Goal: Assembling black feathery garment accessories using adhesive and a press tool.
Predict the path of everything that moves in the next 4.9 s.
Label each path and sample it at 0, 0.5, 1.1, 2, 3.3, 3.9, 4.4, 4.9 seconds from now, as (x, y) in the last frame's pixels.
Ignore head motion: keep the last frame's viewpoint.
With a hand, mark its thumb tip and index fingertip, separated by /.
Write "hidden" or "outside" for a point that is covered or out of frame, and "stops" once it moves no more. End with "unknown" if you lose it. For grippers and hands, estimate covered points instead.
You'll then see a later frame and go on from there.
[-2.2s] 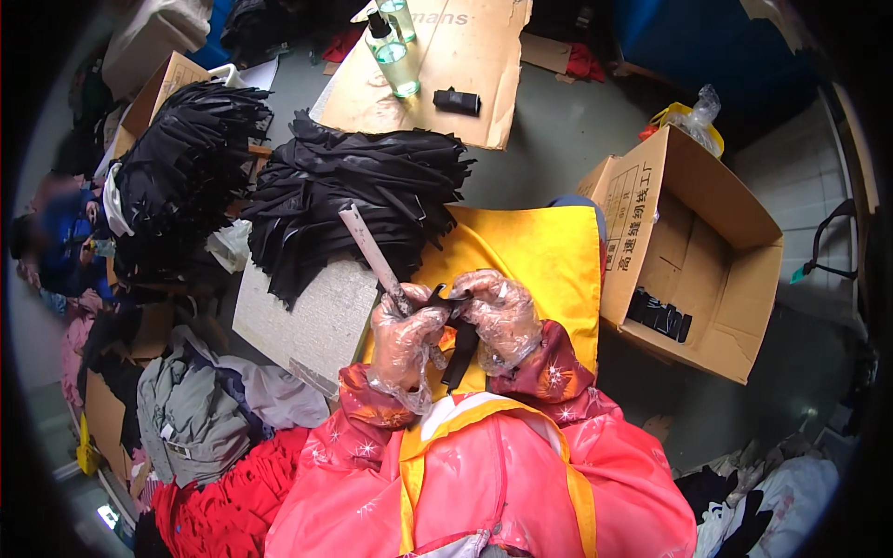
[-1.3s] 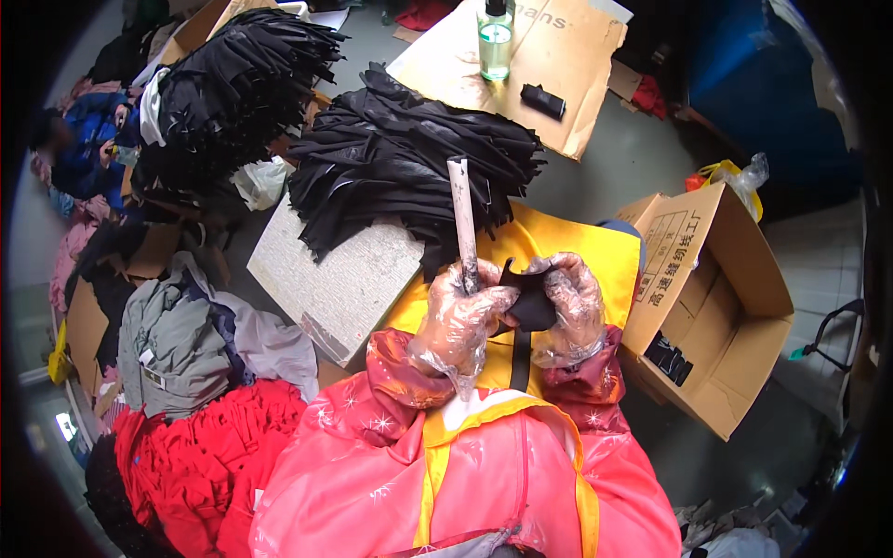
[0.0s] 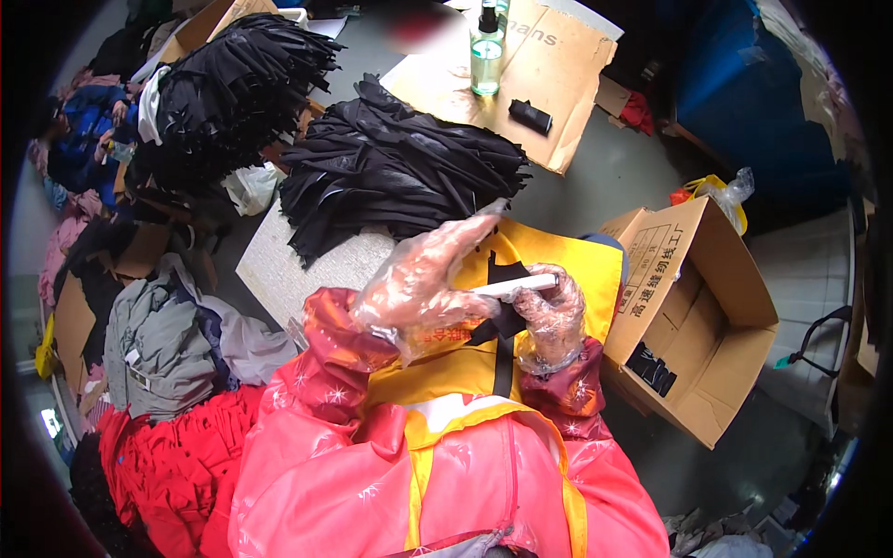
white glue-stained rod: (491, 290) (493, 291) (506, 287) (489, 247) (482, 238) (484, 246) stops
black fabric strip: (504, 304) (500, 298) (511, 305) (512, 280) (527, 271) stops
left hand: (489, 312)/(491, 226) (486, 304)/(490, 283) (488, 310)/(495, 301) (493, 274)/(504, 258) (521, 261)/(522, 236) (520, 275)/(529, 246) (521, 270)/(522, 235) (514, 276)/(517, 235)
right hand: (516, 295)/(527, 272) (522, 292)/(528, 263) (538, 290)/(539, 244) (525, 283)/(552, 258) (554, 277)/(599, 233) (564, 287)/(585, 233) (571, 283)/(581, 222) (564, 265)/(557, 232)

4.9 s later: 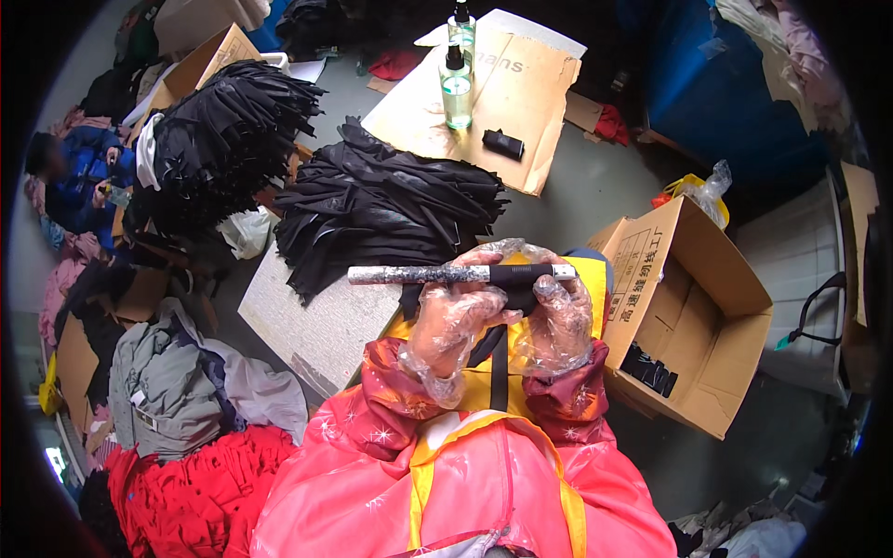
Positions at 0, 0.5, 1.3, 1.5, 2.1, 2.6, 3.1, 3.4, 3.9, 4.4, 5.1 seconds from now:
white glue-stained rod: (462, 273) (458, 265) (466, 244) (462, 244) (454, 254) (461, 241) (464, 248) (464, 244) (465, 243) (460, 240) (462, 250)
black fabric strip: (513, 290) (526, 279) (518, 262) (515, 262) (515, 267) (520, 260) (526, 258) (521, 258) (522, 261) (517, 256) (516, 264)
left hand: (497, 295)/(497, 257) (510, 280)/(503, 240) (500, 259)/(503, 225) (493, 254)/(498, 223) (494, 267)/(493, 224) (505, 256)/(504, 218) (515, 267)/(510, 226) (498, 252)/(506, 224) (506, 269)/(506, 226) (499, 258)/(498, 225) (490, 247)/(500, 232)
right hand: (542, 279)/(534, 250) (558, 262)/(544, 231) (549, 250)/(541, 223) (537, 253)/(544, 223) (541, 258)/(549, 216) (541, 254)/(545, 226) (552, 253)/(541, 226) (552, 253)/(548, 219) (550, 260)/(560, 233) (564, 251)/(555, 228) (526, 268)/(540, 234)

